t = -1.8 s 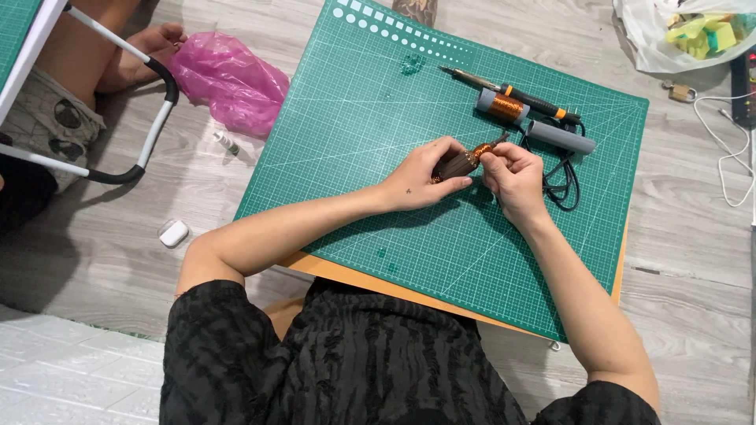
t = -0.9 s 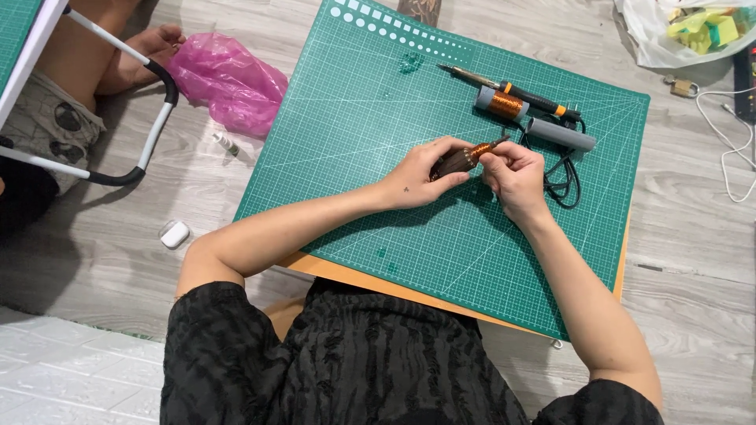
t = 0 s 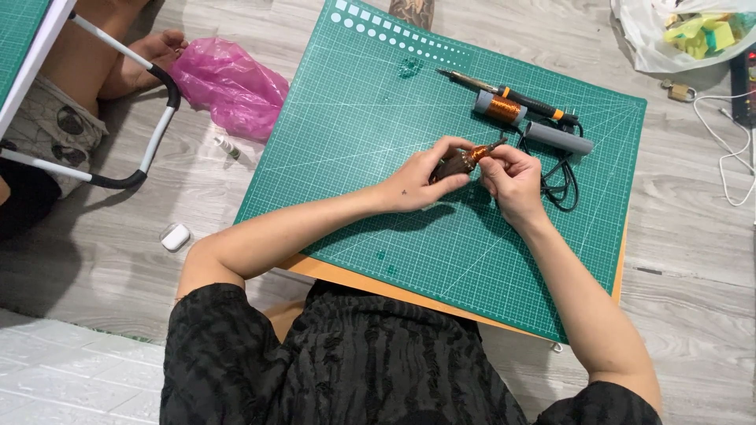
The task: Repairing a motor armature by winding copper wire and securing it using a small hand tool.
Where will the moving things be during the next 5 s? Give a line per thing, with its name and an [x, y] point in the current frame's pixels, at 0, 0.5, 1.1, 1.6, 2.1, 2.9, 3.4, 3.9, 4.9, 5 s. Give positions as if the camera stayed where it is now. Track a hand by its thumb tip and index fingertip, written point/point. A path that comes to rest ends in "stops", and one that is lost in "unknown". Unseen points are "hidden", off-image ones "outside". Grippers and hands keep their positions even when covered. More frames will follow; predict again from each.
left hand: [467, 177]/[474, 148] [460, 164]/[475, 152] [463, 173]/[467, 152] [468, 180]/[473, 150] [458, 164]/[472, 143] [461, 171]/[465, 145] [458, 163]/[475, 147] [465, 181]/[462, 151] [464, 173]/[465, 151] [464, 172]/[465, 152]

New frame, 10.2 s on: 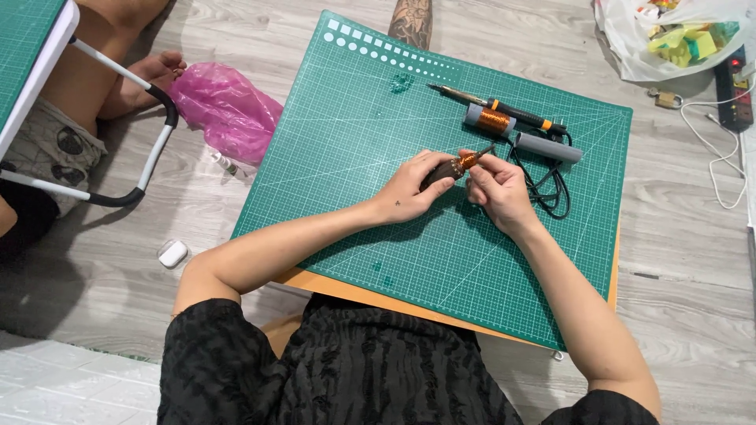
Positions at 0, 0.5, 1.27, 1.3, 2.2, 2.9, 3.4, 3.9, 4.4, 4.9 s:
left hand: [451, 180]/[459, 164] [450, 178]/[459, 163] [452, 176]/[457, 153] [452, 177]/[458, 153] [456, 188]/[457, 163] [456, 185]/[460, 164] [463, 196]/[462, 165] [455, 187]/[459, 165] [457, 189]/[461, 168] [455, 183]/[458, 166]
right hand: [472, 166]/[463, 149] [473, 168]/[462, 147] [471, 169]/[460, 142] [472, 168]/[460, 143] [468, 167]/[470, 166] [467, 166]/[461, 153] [467, 167]/[463, 157] [466, 167]/[464, 161] [465, 169]/[463, 163] [465, 169]/[457, 155]

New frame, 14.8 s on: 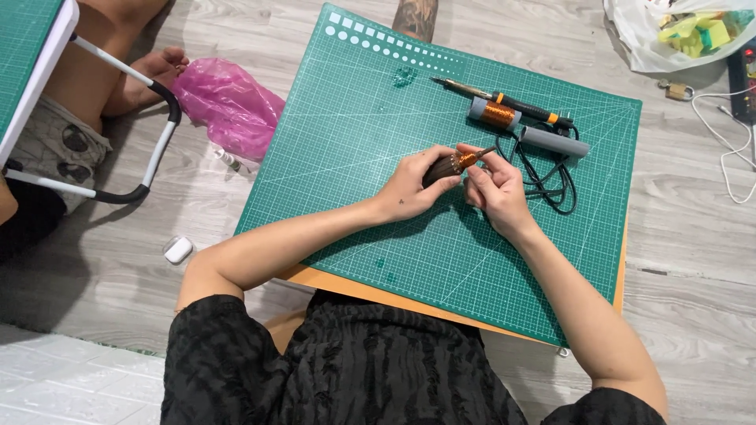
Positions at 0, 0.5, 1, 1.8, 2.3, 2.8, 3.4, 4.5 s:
left hand: [459, 178]/[461, 158] [460, 180]/[459, 158] [454, 170]/[465, 161] [458, 177]/[463, 162] [462, 180]/[455, 162] [455, 170]/[462, 167] [460, 178]/[458, 158] [461, 169]/[462, 177]
right hand: [470, 167]/[461, 144] [468, 165]/[468, 158] [471, 163]/[464, 150] [471, 163]/[467, 151] [469, 165]/[471, 159] [467, 165]/[463, 152] [466, 162]/[469, 150] [457, 172]/[458, 155]

